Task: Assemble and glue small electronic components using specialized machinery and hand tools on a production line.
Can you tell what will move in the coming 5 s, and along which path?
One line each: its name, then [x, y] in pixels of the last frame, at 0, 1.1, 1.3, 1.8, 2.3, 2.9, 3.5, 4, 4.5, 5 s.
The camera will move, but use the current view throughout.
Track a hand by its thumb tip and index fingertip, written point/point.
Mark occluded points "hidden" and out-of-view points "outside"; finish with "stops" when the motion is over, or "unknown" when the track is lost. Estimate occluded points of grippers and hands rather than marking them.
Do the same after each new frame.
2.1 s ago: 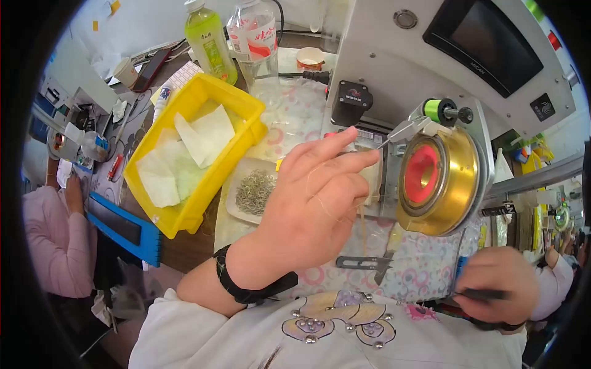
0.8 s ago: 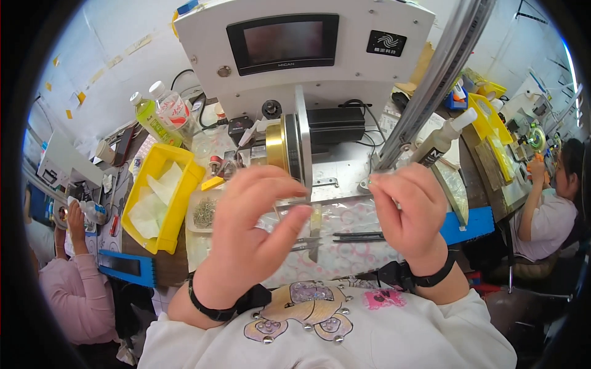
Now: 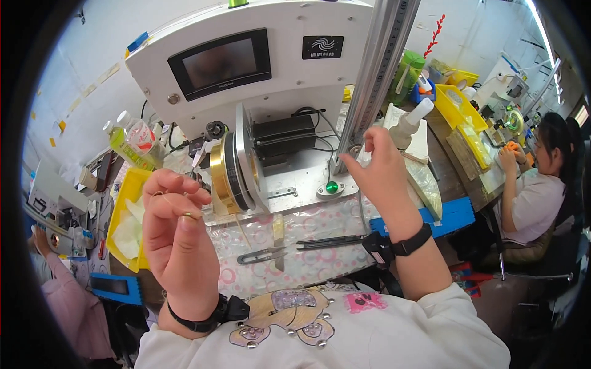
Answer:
thin fishing line with hooks: [188, 215] [248, 210] [247, 217] [244, 257] hidden hidden hidden hidden hidden hidden
left hand: [189, 218]/[194, 218] [231, 222]/[230, 216] [242, 225]/[238, 220] [235, 261]/[230, 259] [216, 256]/[172, 203] [207, 233]/[185, 199] [209, 237]/[195, 209] [209, 244]/[200, 224] stops
right hand: [348, 155]/[367, 138] [358, 155]/[370, 136] [390, 160]/[396, 142] [278, 273]/[273, 245] unknown

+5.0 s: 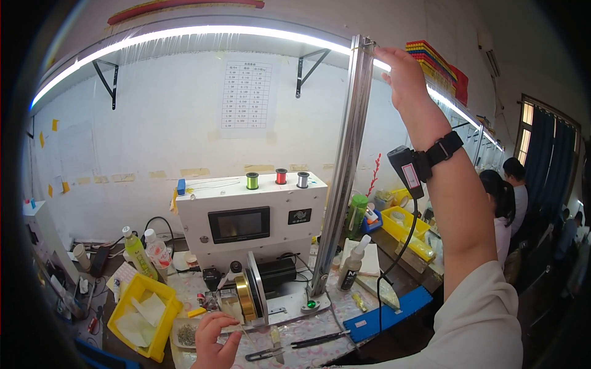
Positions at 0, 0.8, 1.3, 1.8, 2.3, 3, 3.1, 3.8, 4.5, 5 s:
thin fishing line with hooks: [369, 50] [368, 51] [394, 56] [413, 257] [401, 321] [399, 322] [399, 322] [403, 318] [402, 321] [377, 337]
left hand: [238, 333]/[234, 322] [246, 333]/[243, 323] [247, 343]/[244, 328] [301, 362]/[307, 351] [341, 349]/[352, 325] [345, 350]/[356, 328] [345, 350]/[356, 328] unknown
right hand: [376, 47]/[376, 50] [377, 48]/[369, 49] [402, 55]/[397, 54] [560, 267]/[558, 261] [401, 325]/[401, 325] [399, 323]/[400, 325] [399, 324]/[400, 325] [405, 320]/[406, 321] [401, 325]/[403, 325] [381, 339]/[383, 336]

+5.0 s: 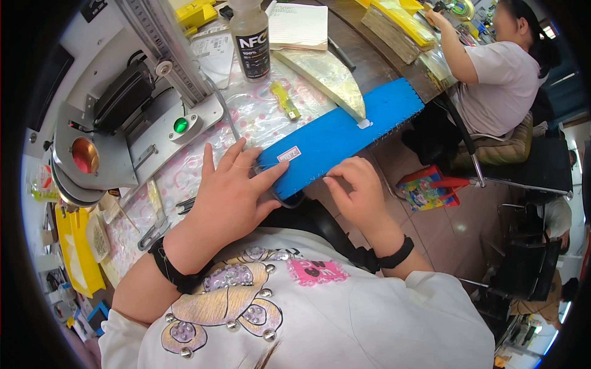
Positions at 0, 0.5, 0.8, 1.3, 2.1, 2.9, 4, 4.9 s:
thin fishing line with hooks: [324, 176] [325, 177] [329, 171] [327, 177] [323, 187] [302, 204] hidden hidden
right hand: [331, 180]/[335, 175] [332, 180]/[333, 176] [333, 176]/[334, 172] [338, 174]/[339, 171] [328, 190]/[328, 188] [312, 204]/[314, 191] [326, 227]/[327, 207] [334, 201]/[343, 193]

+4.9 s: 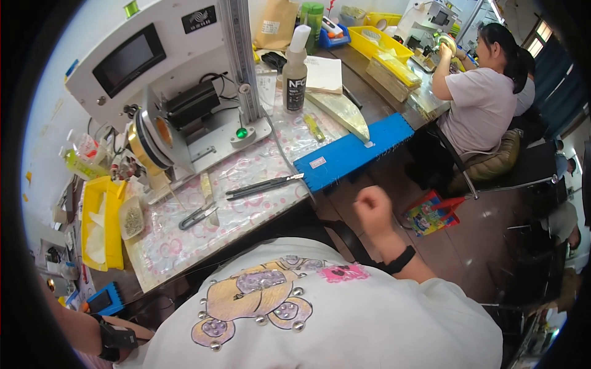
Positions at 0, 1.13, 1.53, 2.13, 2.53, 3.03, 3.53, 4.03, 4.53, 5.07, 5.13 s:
right hand: [350, 205]/[357, 199] [358, 206]/[358, 193] [356, 203]/[355, 194] [352, 201]/[348, 201] [347, 198]/[344, 198] [361, 188]/[361, 184] [365, 197]/[359, 201] [349, 196]/[350, 201] [351, 205]/[357, 210] [376, 249]/[389, 225] [388, 246]/[404, 229]

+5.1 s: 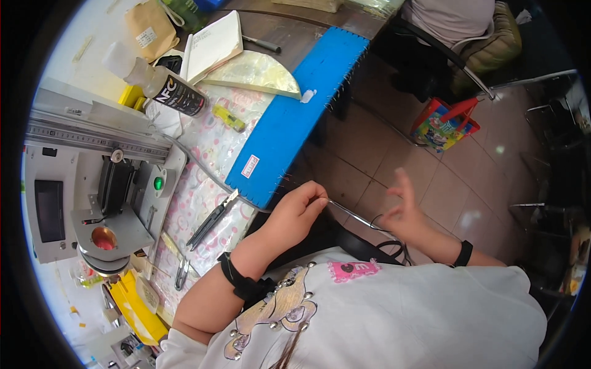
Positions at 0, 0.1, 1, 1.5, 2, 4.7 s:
thin fishing line with hooks: [329, 200] [329, 201] [232, 186] [156, 182] [96, 267] [249, 348]
left hand: [325, 201]/[323, 203] [323, 203]/[321, 206] [224, 183]/[232, 187] [149, 176]/[154, 180] [97, 265]/[103, 280] outside
right hand: [384, 216]/[390, 177] [398, 205]/[413, 173] [346, 245]/[355, 240] [365, 253]/[371, 250] [338, 251]/[332, 210] [338, 190]/[339, 194]

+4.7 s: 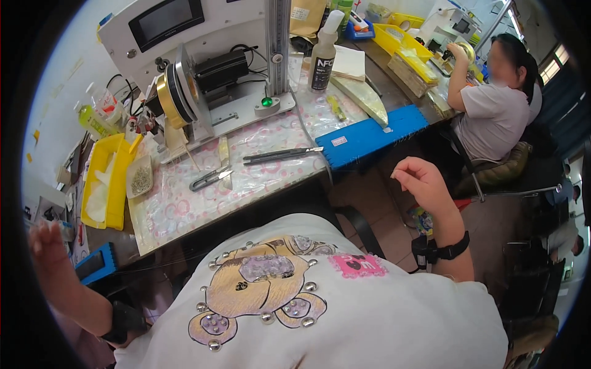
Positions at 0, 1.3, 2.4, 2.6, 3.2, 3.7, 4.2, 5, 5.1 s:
thin fishing line with hooks: [392, 176] hidden hidden hidden [108, 220] hidden hidden [171, 113] hidden
right hand: [398, 173]/[396, 177] [222, 158]/[208, 149] [258, 153]/[257, 155] [281, 149]/[275, 143] [321, 154]/[319, 152] [391, 161]/[391, 162] [270, 179]/[245, 128] [163, 105]/[160, 111] outside

